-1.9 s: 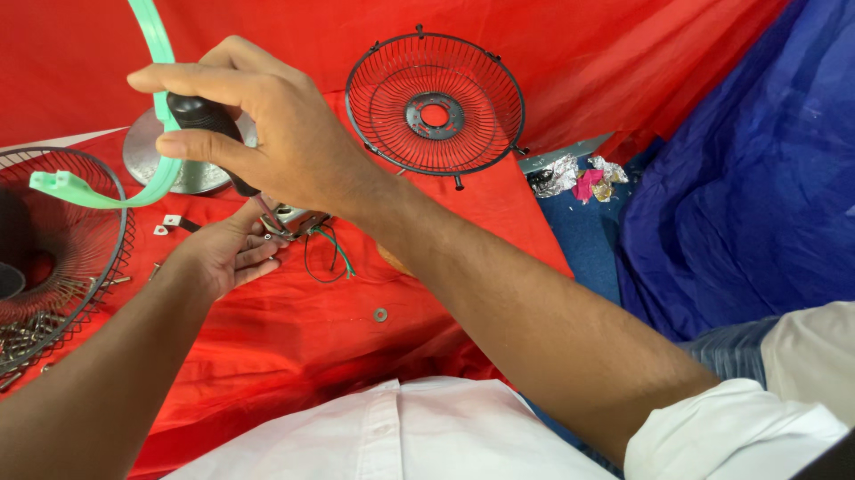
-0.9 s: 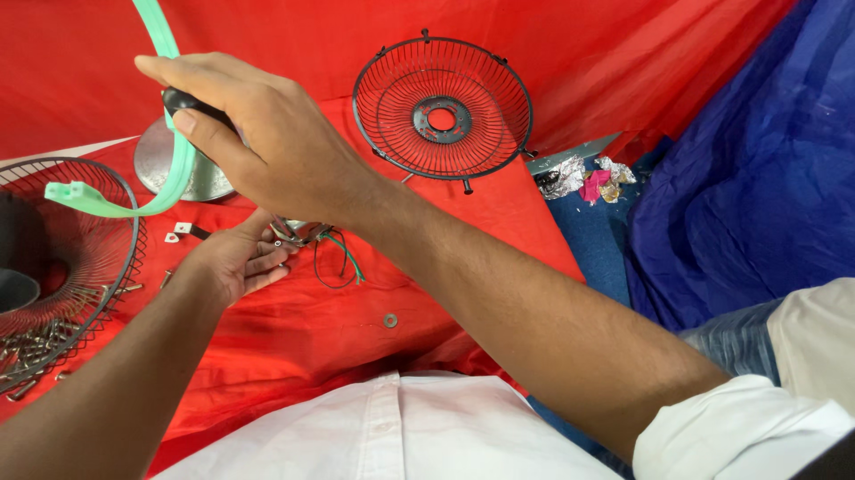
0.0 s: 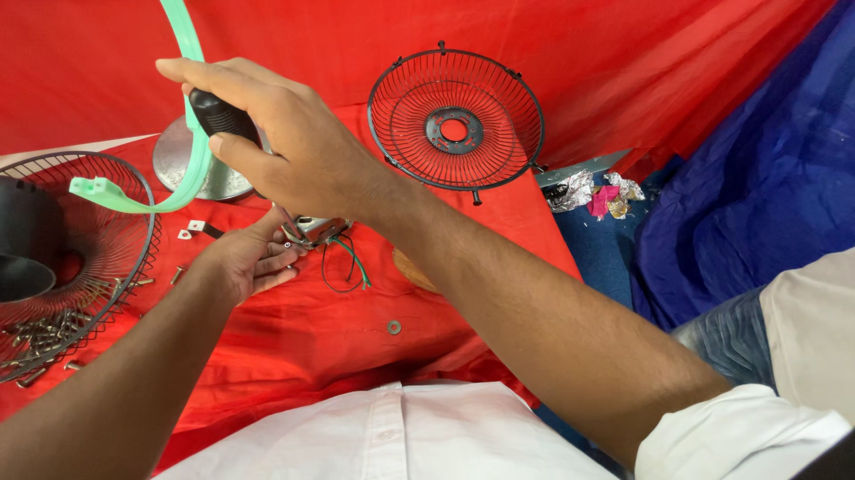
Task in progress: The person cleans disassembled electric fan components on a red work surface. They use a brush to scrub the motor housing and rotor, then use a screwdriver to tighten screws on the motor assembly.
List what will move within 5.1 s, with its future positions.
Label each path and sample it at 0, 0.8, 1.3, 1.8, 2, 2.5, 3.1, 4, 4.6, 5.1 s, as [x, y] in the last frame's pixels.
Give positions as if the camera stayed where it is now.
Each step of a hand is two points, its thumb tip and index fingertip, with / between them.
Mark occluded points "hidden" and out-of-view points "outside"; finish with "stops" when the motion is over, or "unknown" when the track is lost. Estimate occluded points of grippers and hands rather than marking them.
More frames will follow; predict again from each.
black-handled screwdriver: [236, 133] [237, 161] [226, 163] [218, 161] [216, 168] [216, 170] [214, 166] [210, 164] [211, 172] [216, 170]
metal fan motor with wires: [318, 228] [317, 227] [315, 225] [309, 225] [311, 221] [310, 221] [310, 222] [309, 213] stops
right hand: [218, 139]/[162, 60] [208, 158]/[172, 104] [193, 173]/[155, 112] [182, 168]/[149, 109] [194, 143]/[122, 83] [185, 157]/[123, 93] [178, 165]/[130, 113] [172, 134]/[120, 87] [190, 163]/[122, 107] [187, 153]/[126, 95]

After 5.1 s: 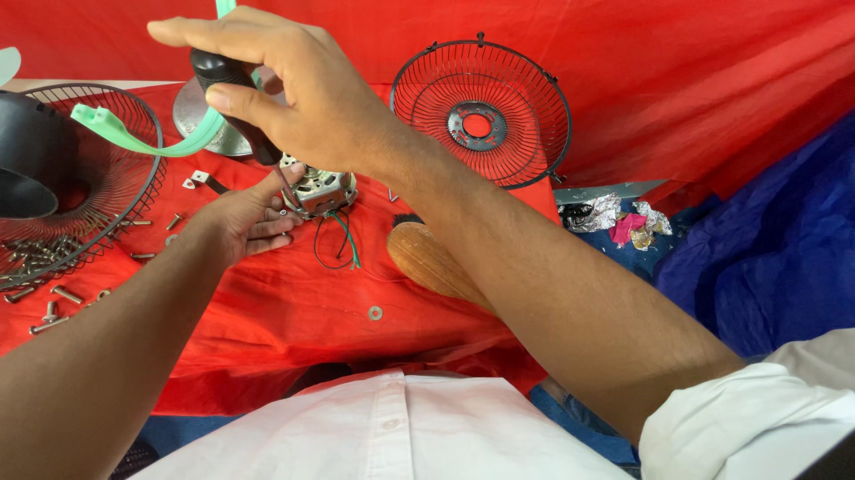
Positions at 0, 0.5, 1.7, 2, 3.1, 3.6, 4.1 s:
black-handled screwdriver: [244, 117] [247, 117] [233, 106] [232, 104] [395, 94] [383, 69] [368, 74]
metal fan motor with wires: [321, 187] [321, 189] [311, 200] [303, 203] [312, 175] [311, 176] [311, 162]
left hand: [294, 165]/[294, 211] [297, 168]/[293, 210] [280, 172]/[293, 190] [278, 156]/[296, 191] [265, 187]/[272, 179] [304, 207]/[283, 180] [297, 199]/[285, 172]
right hand: [218, 95]/[168, 23] [221, 114]/[173, 35] [205, 128]/[175, 34] [190, 116]/[163, 23] [380, 84]/[385, 21] [374, 22]/[395, 7] [360, 23]/[382, 4]

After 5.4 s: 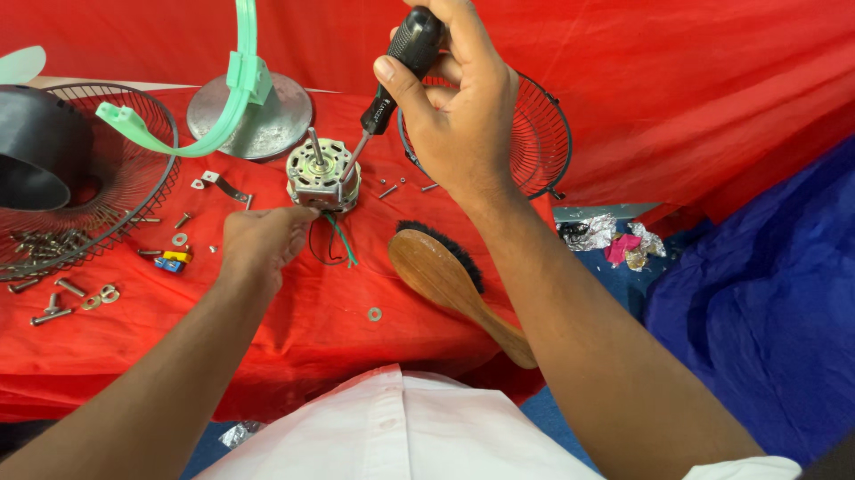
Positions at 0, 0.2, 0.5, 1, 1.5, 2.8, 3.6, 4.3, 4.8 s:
black-handled screwdriver: [390, 93] [392, 92] [390, 91] [385, 88] [380, 94] [372, 116] [375, 122] [366, 121] [354, 127]
left hand: [311, 212]/[303, 218] [330, 219]/[333, 220] [343, 216]/[349, 219] [349, 211]/[355, 212] [351, 212]/[353, 207] [344, 198]/[352, 193] [343, 195]/[354, 195] [343, 205]/[355, 193] [345, 224]/[348, 219]
right hand: [383, 60]/[410, 3] [385, 61]/[411, 7] [382, 64]/[407, 6] [375, 58]/outside [371, 58]/[396, 15] [358, 84]/[381, 44] [363, 89]/[381, 58] [351, 95]/[371, 66] [335, 105]/[350, 47]

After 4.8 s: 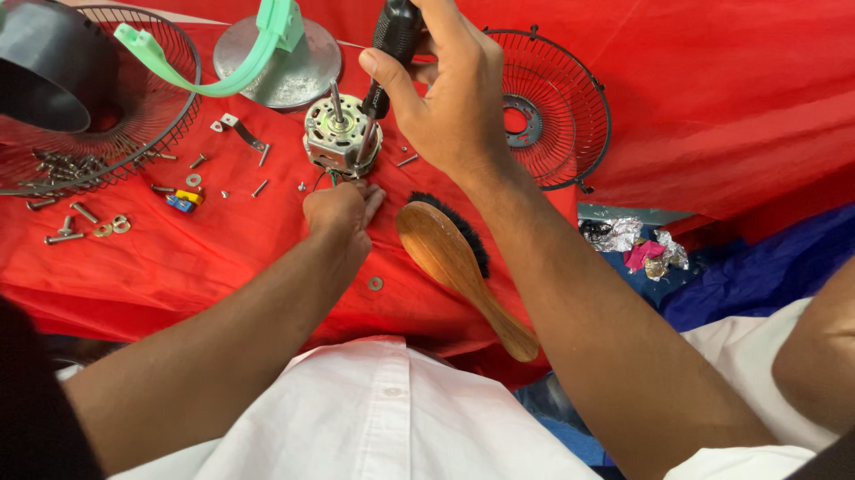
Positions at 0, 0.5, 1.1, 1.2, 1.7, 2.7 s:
black-handled screwdriver: [383, 80] [379, 69] [388, 73] [387, 67] [382, 63] [346, 46]
left hand: [357, 185]/[362, 181] [345, 180]/[347, 178] [342, 172]/[345, 173] [336, 172]/[341, 173] [331, 170]/[337, 168] [326, 103]/[342, 140]
right hand: [368, 51]/outside [359, 47]/outside [369, 57]/outside [369, 53]/outside [361, 48]/outside [341, 24]/outside

